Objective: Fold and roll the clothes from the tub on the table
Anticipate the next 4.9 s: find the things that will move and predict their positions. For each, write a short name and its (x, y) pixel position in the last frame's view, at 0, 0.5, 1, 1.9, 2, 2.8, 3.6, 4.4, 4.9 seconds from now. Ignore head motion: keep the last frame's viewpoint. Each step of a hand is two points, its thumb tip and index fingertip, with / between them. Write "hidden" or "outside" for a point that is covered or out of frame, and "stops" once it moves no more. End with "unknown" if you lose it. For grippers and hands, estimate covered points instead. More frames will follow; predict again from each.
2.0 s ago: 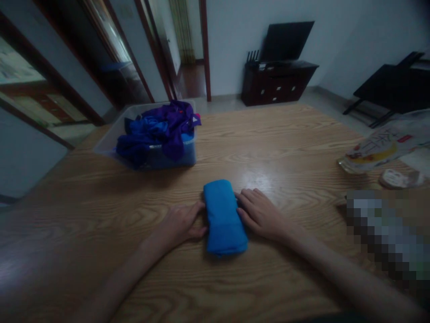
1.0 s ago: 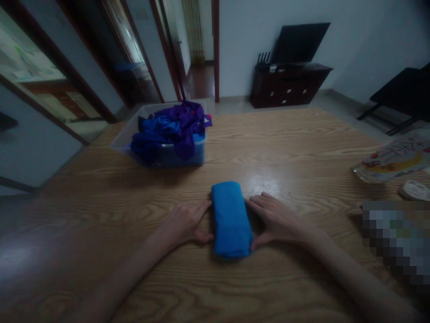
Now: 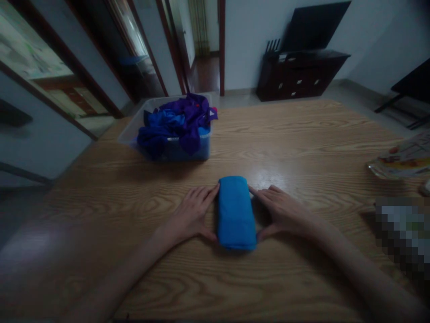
folded bright blue garment: (236, 213) (237, 213) (245, 215) (244, 210) (242, 210) (244, 210) (243, 209) (244, 207) (242, 205)
left hand: (218, 242)/(220, 185) (238, 217)/(227, 180) (242, 235)/(240, 195) (235, 223)/(240, 197) (234, 224)/(238, 201) (231, 227)/(240, 198) (228, 226)/(241, 196) (227, 219)/(232, 187) (225, 208)/(235, 192)
right hand: (256, 241)/(246, 186) (253, 210)/(251, 177) (248, 231)/(244, 193) (250, 209)/(242, 197) (249, 210)/(243, 198) (250, 215)/(242, 197) (259, 208)/(246, 194) (251, 213)/(245, 188) (247, 213)/(245, 191)

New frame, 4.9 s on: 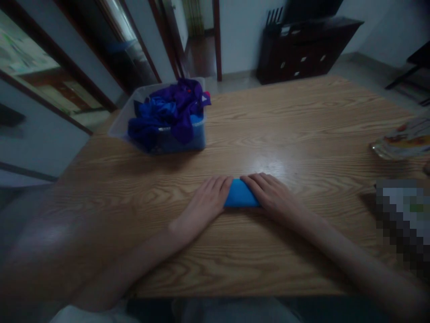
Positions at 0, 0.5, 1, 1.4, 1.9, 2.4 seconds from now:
folded bright blue garment: (239, 193) (232, 190) (230, 188) (231, 189) stops
left hand: (223, 197)/(232, 180) (209, 185)/(222, 162) (223, 185)/(212, 167) (231, 187)/(217, 166) (237, 193)/(228, 165) (236, 195)/(218, 164)
right hand: (245, 200)/(242, 179) (234, 221)/(238, 184) (238, 195)/(241, 166) (235, 200)/(239, 170) (239, 198)/(235, 172) (242, 197)/(242, 170)

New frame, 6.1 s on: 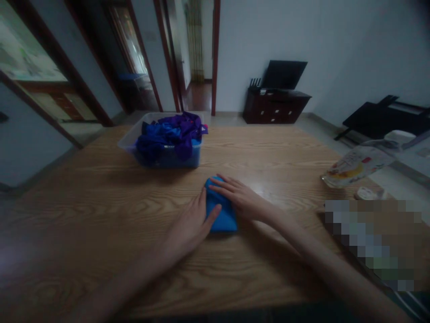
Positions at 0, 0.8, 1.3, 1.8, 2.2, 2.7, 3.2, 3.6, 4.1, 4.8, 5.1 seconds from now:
folded bright blue garment: (221, 205) (220, 208) (222, 210) (223, 212) (224, 212) (222, 211) (224, 213) (224, 214) (224, 217) stops
left hand: (218, 207)/(210, 191) (212, 224)/(215, 195) (214, 227)/(218, 198) (214, 230)/(218, 198) (215, 231)/(217, 198) (215, 231)/(216, 197) (216, 230)/(218, 197) (214, 224)/(218, 197) (212, 226)/(218, 201) (211, 217)/(218, 203) (210, 234)/(218, 204)
right hand: (231, 201)/(211, 188) (225, 223)/(219, 190) (228, 216)/(221, 196) (228, 225)/(221, 197) (230, 221)/(221, 198) (227, 227)/(220, 190) (231, 218)/(222, 198) (227, 224)/(223, 201) (230, 215)/(225, 206) stops

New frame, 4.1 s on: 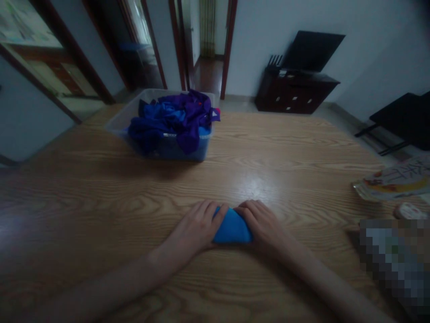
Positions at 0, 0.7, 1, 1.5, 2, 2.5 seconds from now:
folded bright blue garment: (231, 225) (232, 226) (229, 228) (230, 227) (232, 227) (268, 279)
left hand: (217, 233)/(225, 206) (216, 224)/(226, 209) (214, 245)/(225, 211) (209, 232)/(222, 211) (220, 214)/(228, 209) (248, 231)/(271, 209)
right hand: (239, 224)/(234, 213) (239, 225)/(233, 213) (242, 227)/(231, 213) (243, 227)/(234, 213) (241, 250)/(236, 214) (284, 288)/(235, 272)

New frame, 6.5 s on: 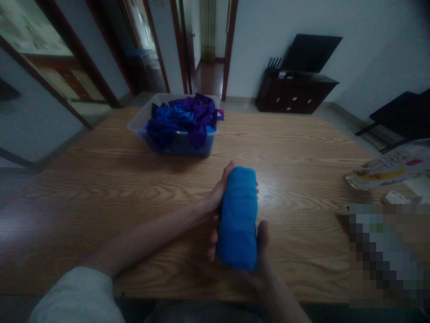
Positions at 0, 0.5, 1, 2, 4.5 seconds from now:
folded bright blue garment: (239, 218) (243, 211) (239, 207) (247, 219) (248, 225)
right hand: (261, 217)/(218, 223) (254, 211)/(224, 222) (247, 215)/(222, 219) (257, 225)/(225, 228) (264, 229)/(221, 240)

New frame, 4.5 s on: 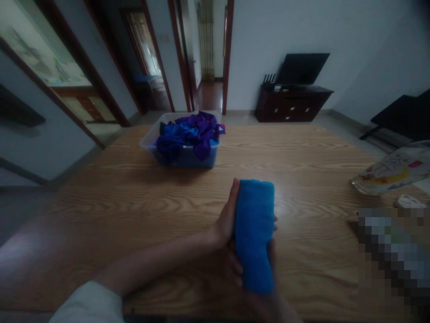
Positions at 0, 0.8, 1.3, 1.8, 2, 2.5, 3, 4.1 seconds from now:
folded bright blue garment: (255, 233) (246, 213) (242, 224) (234, 216) (233, 219) (242, 228) (248, 225) (246, 223)
right hand: (270, 236)/(229, 250) (260, 217)/(229, 230) (253, 228)/(223, 243) (252, 222)/(230, 227) (247, 238)/(243, 221) (260, 233)/(251, 220) (272, 230)/(258, 216) (256, 232)/(256, 221)

